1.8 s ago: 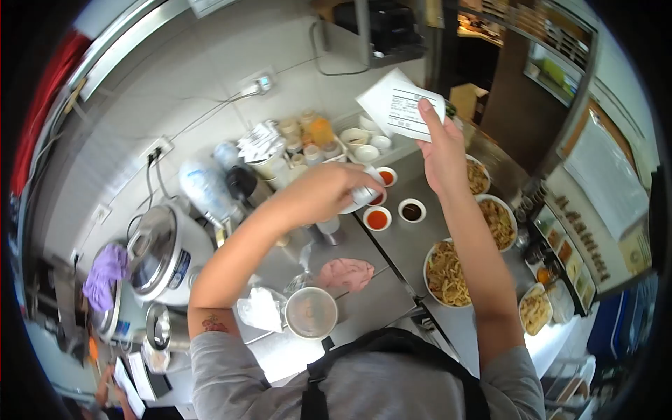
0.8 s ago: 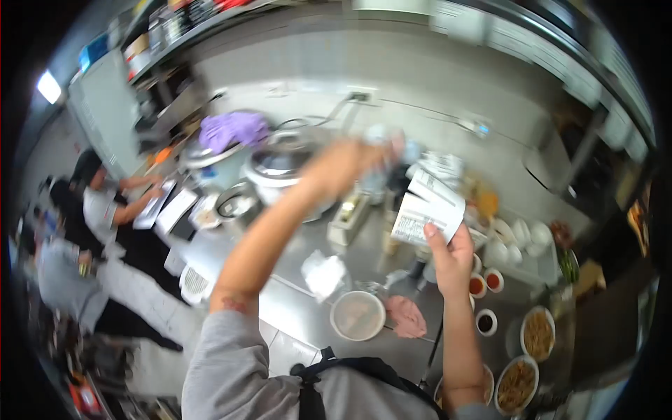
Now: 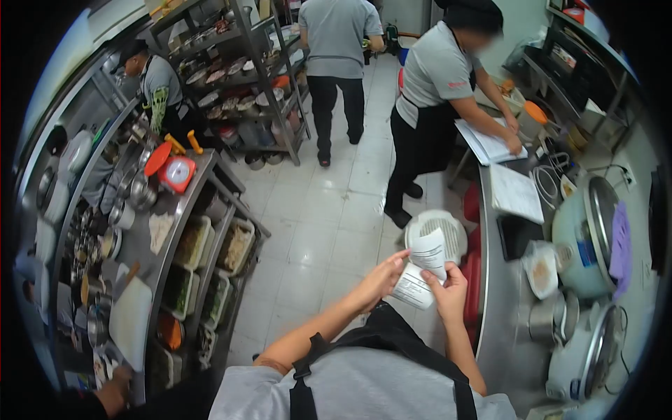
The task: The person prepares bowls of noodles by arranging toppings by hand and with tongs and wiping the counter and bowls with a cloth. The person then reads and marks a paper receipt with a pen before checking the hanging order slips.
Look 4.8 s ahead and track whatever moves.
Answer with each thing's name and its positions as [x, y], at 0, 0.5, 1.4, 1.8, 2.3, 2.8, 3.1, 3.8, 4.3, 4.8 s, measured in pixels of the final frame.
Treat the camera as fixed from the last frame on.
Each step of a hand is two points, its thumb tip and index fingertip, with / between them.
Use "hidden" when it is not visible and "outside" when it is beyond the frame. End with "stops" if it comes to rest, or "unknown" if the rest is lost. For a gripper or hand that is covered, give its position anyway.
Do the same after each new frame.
metal tongs: hidden hidden hidden hidden hidden [562, 322] [562, 322] [564, 334] [593, 302] [591, 328]
white printed order slip: [413, 288] [302, 166] hidden hidden [334, 142] [356, 197] [374, 238] outside hidden hidden
white printed order slip: [428, 252] [358, 133] outside outside hidden hidden hidden hidden hidden hidden
left hand: [405, 266]/[407, 248] [293, 165]/[299, 161] [274, 121]/[269, 125] [301, 125]/[295, 131] [335, 141]/[329, 146] [355, 193]/[363, 203] [370, 232]/[389, 245] [558, 354]/[570, 352] [588, 347]/[598, 339] [577, 374]/[589, 370]
right hand: [423, 275]/[429, 268] [362, 128]/[361, 128] outside outside [274, 21]/[265, 23] [203, 29]/[192, 30] [267, 227]/[272, 239] outside unknown

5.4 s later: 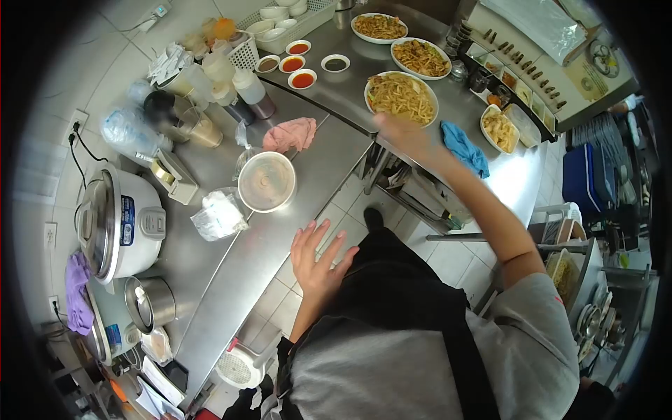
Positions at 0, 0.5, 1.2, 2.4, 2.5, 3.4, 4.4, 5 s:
metal tongs: [234, 182] [393, 76] [438, 65] hidden hidden [424, 114] [404, 103] [427, 81]
left hand: [352, 248]/[343, 233] [358, 216]/[343, 201] [375, 178]/[363, 163] [365, 186]/[356, 172] [365, 185]/[357, 170] [352, 186]/[344, 173] [345, 197]/[336, 183] [350, 187]/[343, 173]
right hand: [379, 121]/[379, 128] [407, 78]/[415, 77] [455, 70]/[450, 63] [429, 58]/[419, 54] [430, 56]/[420, 52] [451, 112]/[443, 109] [424, 97]/[414, 90] [454, 81]/[448, 75]

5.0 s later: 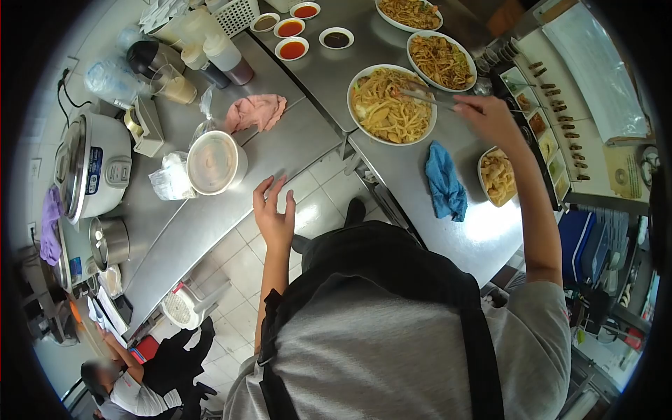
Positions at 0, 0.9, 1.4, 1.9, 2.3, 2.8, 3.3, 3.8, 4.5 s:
metal tongs: [425, 97] [432, 93] [384, 72] [428, 83] [450, 118] [431, 126] [447, 110] [445, 107] [443, 104]
left hand: [290, 194]/[284, 178] [295, 187]/[291, 170] [292, 195]/[284, 179] [290, 193]/[283, 178] [300, 188]/[295, 171] [301, 190]/[297, 174] unknown
right hand: [460, 109]/[457, 98] [463, 102]/[457, 88] [398, 62]/[413, 67] [459, 89]/[453, 76] [479, 127]/[473, 113] [460, 136]/[454, 125] [476, 114]/[468, 104] [462, 111]/[458, 99] [464, 127]/[459, 117]

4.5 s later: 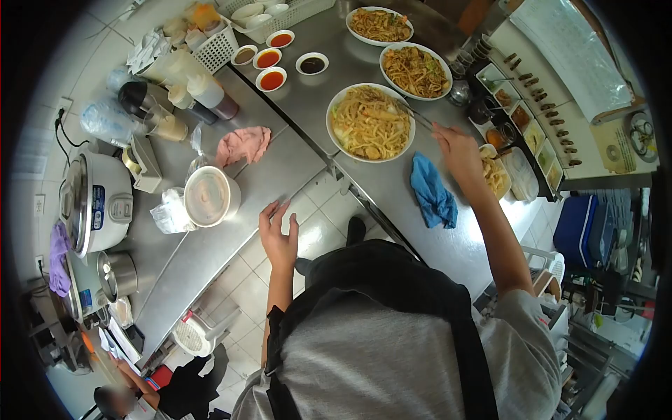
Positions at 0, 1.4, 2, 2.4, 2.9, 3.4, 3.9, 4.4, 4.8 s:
blue cloth: [433, 191] [433, 191] [433, 191] [433, 191] [431, 188] [365, 199] [403, 206] [448, 215] [429, 139]
metal tongs: [416, 115] [559, 168] [576, 323] [532, 235] [154, 295] [108, 314] [104, 281] [107, 273] [107, 273]
left hand: [292, 217]/[288, 203] [325, 231]/[332, 220] [372, 272]/[370, 265] [487, 274]/[484, 259] [178, 302]/[185, 286] [125, 322]/[126, 321] [99, 286]/[94, 288] [159, 170]/[162, 154] [366, 80]/[358, 82]
right hand: [439, 135]/[434, 126] [554, 219]/[561, 211] [577, 326]/[579, 328] [534, 269]/[539, 259] [401, 184]/[410, 169] [347, 210]/[342, 202] [398, 244]/[403, 239] [449, 179]/[455, 185] [406, 97]/[403, 102]

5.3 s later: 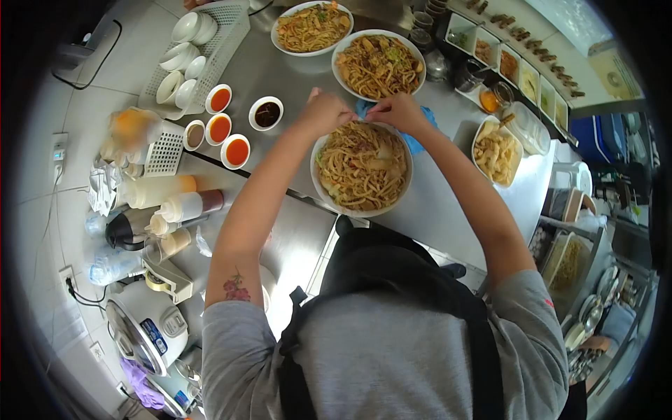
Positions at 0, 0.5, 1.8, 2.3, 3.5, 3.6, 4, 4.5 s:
large white bowl of pale noodles: [361, 168] [362, 175] [365, 176] [365, 177] [350, 176] stops
blue cloth: [412, 126] [425, 156] [421, 185] [415, 211] [404, 231] [389, 241] [403, 243] [511, 259]
left hand: [351, 119]/[346, 120] [354, 129]/[348, 129] [344, 132]/[333, 130] [323, 182]/[326, 188] [320, 216]/[327, 221] [323, 210]/[333, 214] [322, 227]/[325, 235] [311, 207]/[305, 194]
right hand: [372, 117]/[373, 114] [413, 175]/[418, 174] [408, 192]/[417, 198] [400, 209]/[405, 218] [407, 200]/[409, 190] [392, 202]/[396, 191] [395, 238]/[409, 223] [527, 250]/[526, 250]

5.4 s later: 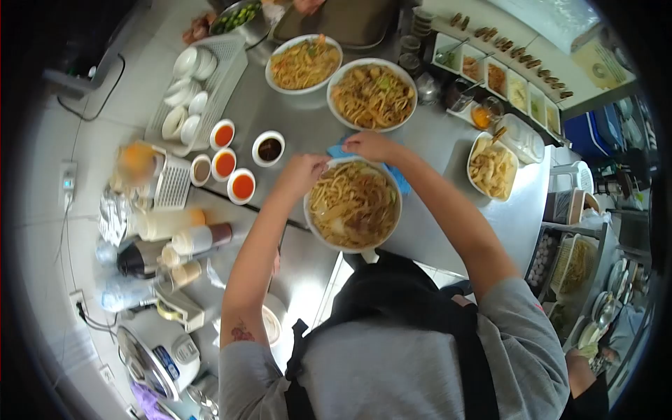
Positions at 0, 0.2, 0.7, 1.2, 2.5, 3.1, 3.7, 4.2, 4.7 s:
large white bowl of pale noodles: [353, 204] [342, 197] [335, 175] stops
blue cloth: [373, 163] [410, 164] [432, 169] stops
pinch of chopped green onions: hidden hidden hidden hidden [321, 163] [322, 156] [335, 163] stops
left hand: [319, 168]/[327, 157] [307, 166]/[312, 156] [288, 177]/[286, 164] [289, 178]/[284, 165] [287, 222]/[285, 209] [293, 199]/[286, 188] [327, 91]/[322, 89] [273, 142]/[271, 134] [263, 164]/[262, 155]
right hand: [348, 146]/[349, 145] [406, 144]/[407, 143] [437, 60]/[444, 60] [442, 62]/[445, 62] [323, 161]/[316, 159] [339, 149]/[328, 144] [464, 74]/[467, 69] [470, 79]/[469, 76] [469, 59]/[468, 56]

